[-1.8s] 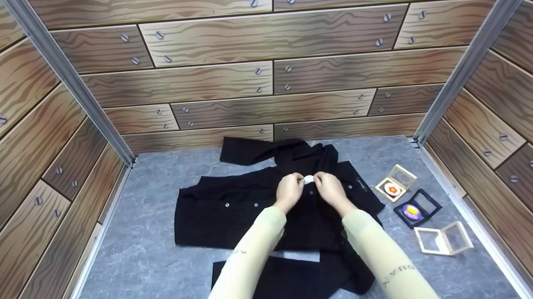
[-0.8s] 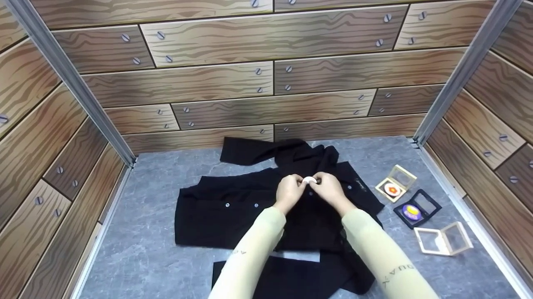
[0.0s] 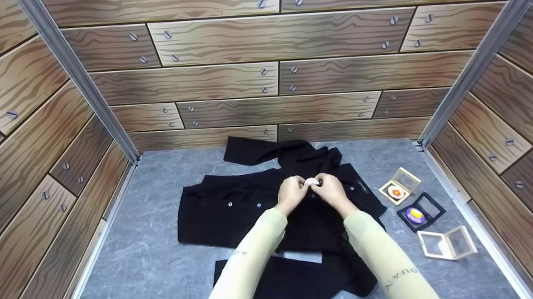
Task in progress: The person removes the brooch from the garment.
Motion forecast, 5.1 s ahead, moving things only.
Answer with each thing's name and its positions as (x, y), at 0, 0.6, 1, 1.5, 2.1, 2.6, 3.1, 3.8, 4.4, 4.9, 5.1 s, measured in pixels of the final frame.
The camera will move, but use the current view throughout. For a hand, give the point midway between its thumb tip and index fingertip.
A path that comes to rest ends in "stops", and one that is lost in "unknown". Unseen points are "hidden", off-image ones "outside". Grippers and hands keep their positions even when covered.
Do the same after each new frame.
round orange flower brooch with white back: (311, 182) (312, 182) (312, 181) (315, 182) (318, 182) (327, 182) (325, 181) (319, 183) (313, 185) stops
right hand: (320, 188) (321, 187) (323, 185) (326, 185) (329, 184) (335, 181) (335, 180) (328, 182) (322, 184) stops

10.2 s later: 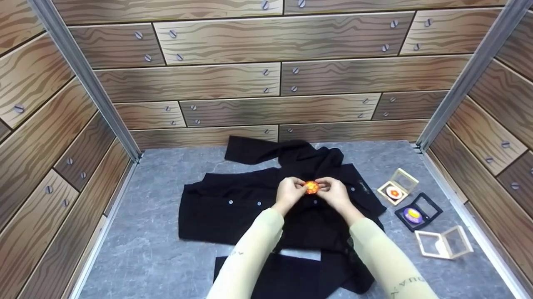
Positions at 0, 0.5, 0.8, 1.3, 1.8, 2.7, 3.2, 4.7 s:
round orange flower brooch with white back: (311, 188) (310, 186) (311, 187) (311, 187) (313, 189) (317, 192) (321, 194) (345, 205)
left hand: (313, 190) (312, 188) (312, 189) (313, 189) (314, 190) (318, 193) (321, 194) (333, 199)
right hand: (322, 190) (323, 190) (323, 188) (323, 188) (324, 190) (327, 193) (331, 194) (355, 205)

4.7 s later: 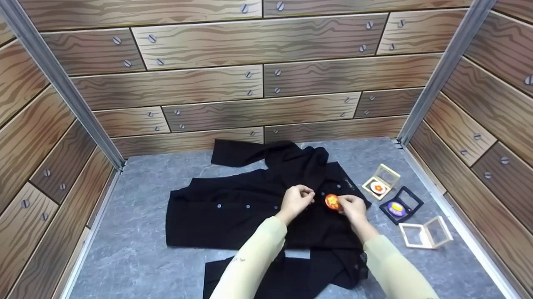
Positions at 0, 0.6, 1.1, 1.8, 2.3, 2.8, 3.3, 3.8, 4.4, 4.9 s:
round orange flower brooch with white back: (332, 202) (340, 204) (347, 207) (354, 210) (361, 212) (370, 213) (380, 217) (386, 220) (396, 225) (404, 228)
left hand: (320, 197) (321, 198) (324, 199) (330, 203) (337, 208) (340, 211) (343, 214) (343, 216) (340, 216) (333, 214)
right hand: (342, 202) (349, 204) (356, 206) (362, 209) (369, 212) (377, 214) (387, 217) (394, 221) (405, 227) (412, 231)

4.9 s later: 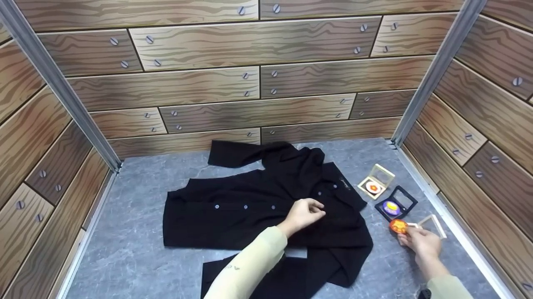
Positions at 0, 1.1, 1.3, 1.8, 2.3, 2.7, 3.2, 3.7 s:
round orange flower brooch with white back: (399, 227) (411, 233) stops
left hand: (329, 213) (317, 207) (316, 206) (315, 206) (310, 204) (305, 203) (296, 201) unknown
right hand: (407, 230) (423, 238) (423, 238) (422, 231) (399, 216) (387, 211) (375, 205) unknown

